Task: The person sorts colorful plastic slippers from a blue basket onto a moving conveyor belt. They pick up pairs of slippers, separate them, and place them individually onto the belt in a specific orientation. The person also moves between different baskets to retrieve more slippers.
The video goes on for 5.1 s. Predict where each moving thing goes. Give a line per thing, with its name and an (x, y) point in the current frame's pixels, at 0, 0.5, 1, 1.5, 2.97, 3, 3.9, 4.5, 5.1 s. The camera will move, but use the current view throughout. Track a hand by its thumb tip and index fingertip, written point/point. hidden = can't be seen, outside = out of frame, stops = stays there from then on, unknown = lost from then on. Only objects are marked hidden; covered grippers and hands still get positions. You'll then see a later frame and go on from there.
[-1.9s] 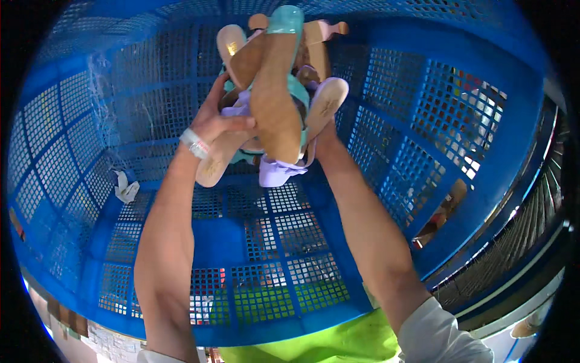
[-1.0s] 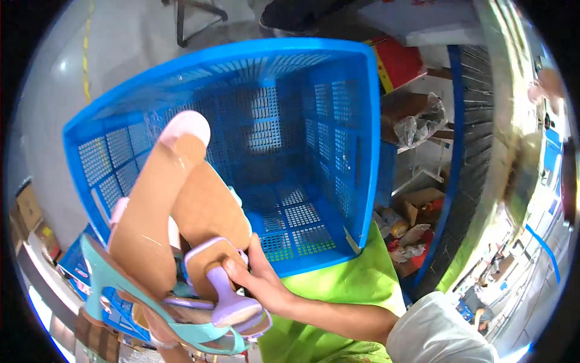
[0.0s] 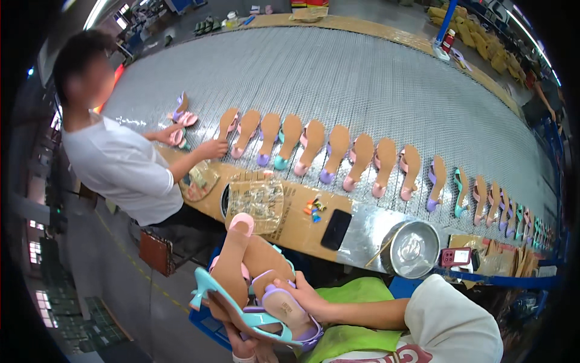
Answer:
bunch of pastel heeled sandals: (256, 289) (318, 228) (341, 193) (310, 152) (274, 79) stops
purple heeled sandal: (292, 314) (357, 267) (364, 228) (318, 179) (268, 90) (267, 90) (263, 96) (311, 204) (310, 189)
left hand: (257, 339)/(230, 308) (310, 280)/(284, 224) (315, 216)/(309, 166) (271, 157)/(283, 127) (253, 93)/(250, 88) (254, 97)/(250, 91) (251, 105)/(252, 100) (288, 182)/(307, 190) (296, 240)/(291, 207)
right hand: (278, 280)/(285, 282) (359, 227)/(346, 228) (377, 199)/(365, 195) (346, 164)/(329, 161) (287, 101)/(289, 103) (291, 108)/(291, 109) (315, 205)/(323, 198) (326, 215)/(338, 201) (304, 230)/(303, 225)

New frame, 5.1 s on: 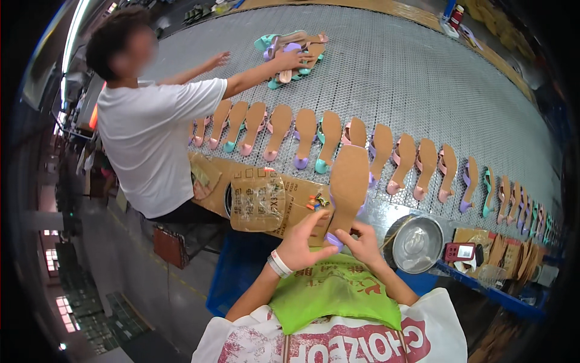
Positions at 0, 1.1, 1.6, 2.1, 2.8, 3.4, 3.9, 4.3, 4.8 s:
purple heeled sandal: (347, 192) (298, 184) (198, 112) (181, 121) (181, 121) hidden hidden hidden hidden
left hand: (333, 247)/(328, 211) (289, 219)/(290, 199) (189, 126)/(188, 127) (178, 134)/(176, 133) (179, 141)/(176, 134) (220, 243)/(218, 241) (339, 335)/(339, 334) (357, 326)/(356, 325) (343, 322)/(342, 321)
right hand: (338, 233)/(337, 227) (326, 219)/(319, 213) (319, 200)/(318, 198) (305, 201)/(307, 202) (302, 215)/(306, 212) (351, 243)/(349, 239) (310, 282)/(309, 280) (305, 260)/(307, 258) (284, 256)/(287, 254)

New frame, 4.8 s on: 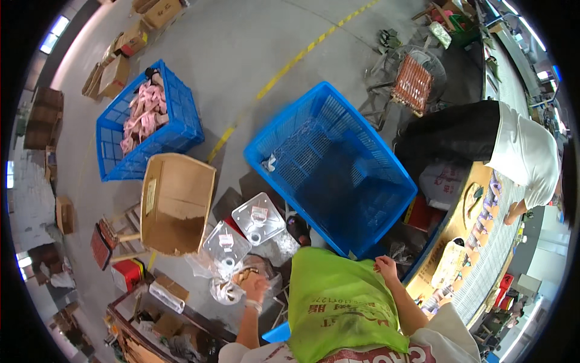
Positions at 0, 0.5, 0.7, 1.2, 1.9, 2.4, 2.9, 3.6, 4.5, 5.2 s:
left hand: (263, 282)/(264, 280) (271, 301)/(277, 303) (253, 277)/(260, 276) (267, 231)/(265, 229) (271, 206)/(269, 204) (256, 198)/(253, 195) (276, 200)/(275, 198) (247, 155)/(247, 156) (261, 73)/(261, 76) (226, 90)/(226, 95)
right hand: (376, 260)/(374, 260) (371, 224)/(368, 224) (375, 226)/(373, 226) (375, 210)/(374, 210) (381, 145)/(381, 147) (352, 117)/(351, 120) (356, 87)/(356, 90) (313, 66)/(314, 68) (181, 86)/(176, 89) (187, 87)/(184, 92)

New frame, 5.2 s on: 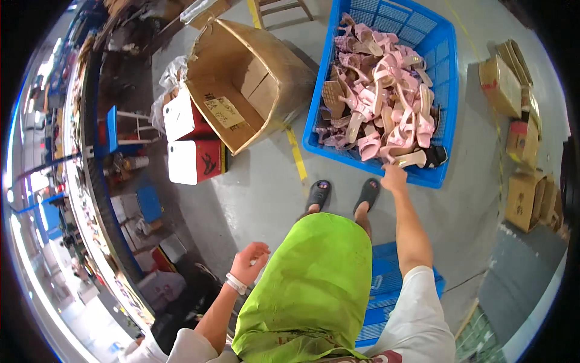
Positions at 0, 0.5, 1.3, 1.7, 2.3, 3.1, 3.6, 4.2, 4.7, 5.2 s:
blue plastic crate of pink sandals: (382, 95) (379, 109) (341, 183) (320, 200) (328, 196) (312, 200) (307, 211) (246, 234) stops
left hand: (263, 256)/(264, 249) (214, 292)/(213, 290) (163, 263)/(164, 261) (144, 240)/(145, 237) (135, 202)/(138, 199) (248, 148)/(250, 144) (251, 148)/(253, 143) (182, 181)/(187, 180) (192, 174)/(199, 167) (203, 177)/(207, 166)
right hand: (383, 180)/(383, 169) (353, 194)/(354, 187) (289, 231)/(294, 224) (267, 240)/(272, 234) (250, 232)/(257, 228) (251, 208)/(248, 209) (247, 215)/(248, 215) (193, 235)/(196, 233) (176, 210)/(174, 211) (174, 203)/(174, 204)

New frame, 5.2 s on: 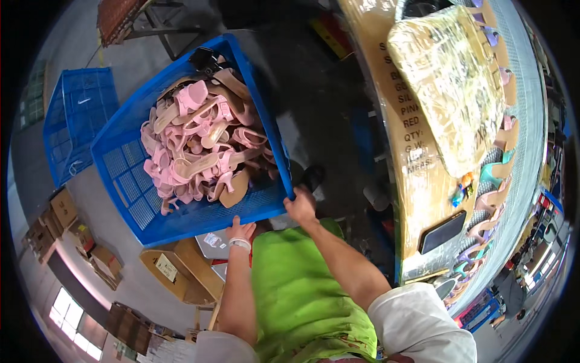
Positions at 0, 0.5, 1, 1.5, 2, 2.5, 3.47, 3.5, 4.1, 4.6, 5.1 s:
blue plastic crate of pink sandals: (198, 145) (190, 134) stops
left hand: (236, 214)/(239, 218) (240, 231)/(238, 228) (196, 232)/(196, 231) (230, 240)/(228, 236) (242, 225)/(238, 221) (269, 187)/(267, 184) (256, 188)/(254, 186) (257, 188)/(255, 185) (256, 194)/(253, 191) (262, 179)/(258, 177) (255, 176)/(251, 176)
right hand: (288, 198)/(295, 194) (327, 238)/(325, 234) (335, 291)/(334, 287) (384, 299)/(384, 293) unknown

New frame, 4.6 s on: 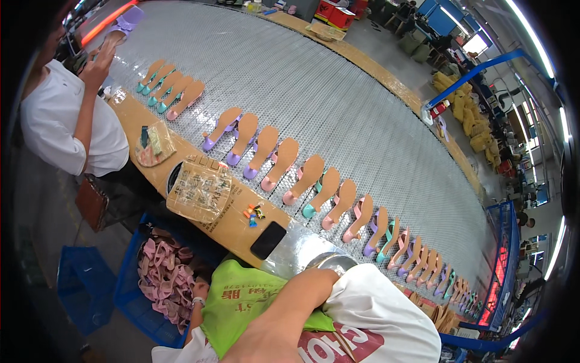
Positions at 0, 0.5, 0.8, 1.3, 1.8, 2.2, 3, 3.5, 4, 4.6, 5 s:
left hand: (207, 285)/(205, 285) (205, 286)/(203, 287) (204, 283)/(202, 284) (201, 281)/(199, 282) (199, 281)/(197, 282) (198, 280)/(196, 279) (200, 276)/(199, 277) (197, 274)/(196, 275) (198, 269)/(197, 270) (196, 261)/(195, 262) (196, 260)/(195, 261)
right hand: outside outside outside outside outside (166, 357)/outside (133, 314)/(124, 335) (112, 276)/(109, 303) (90, 230)/(97, 246) (88, 200)/(89, 210) (86, 189)/(84, 197)

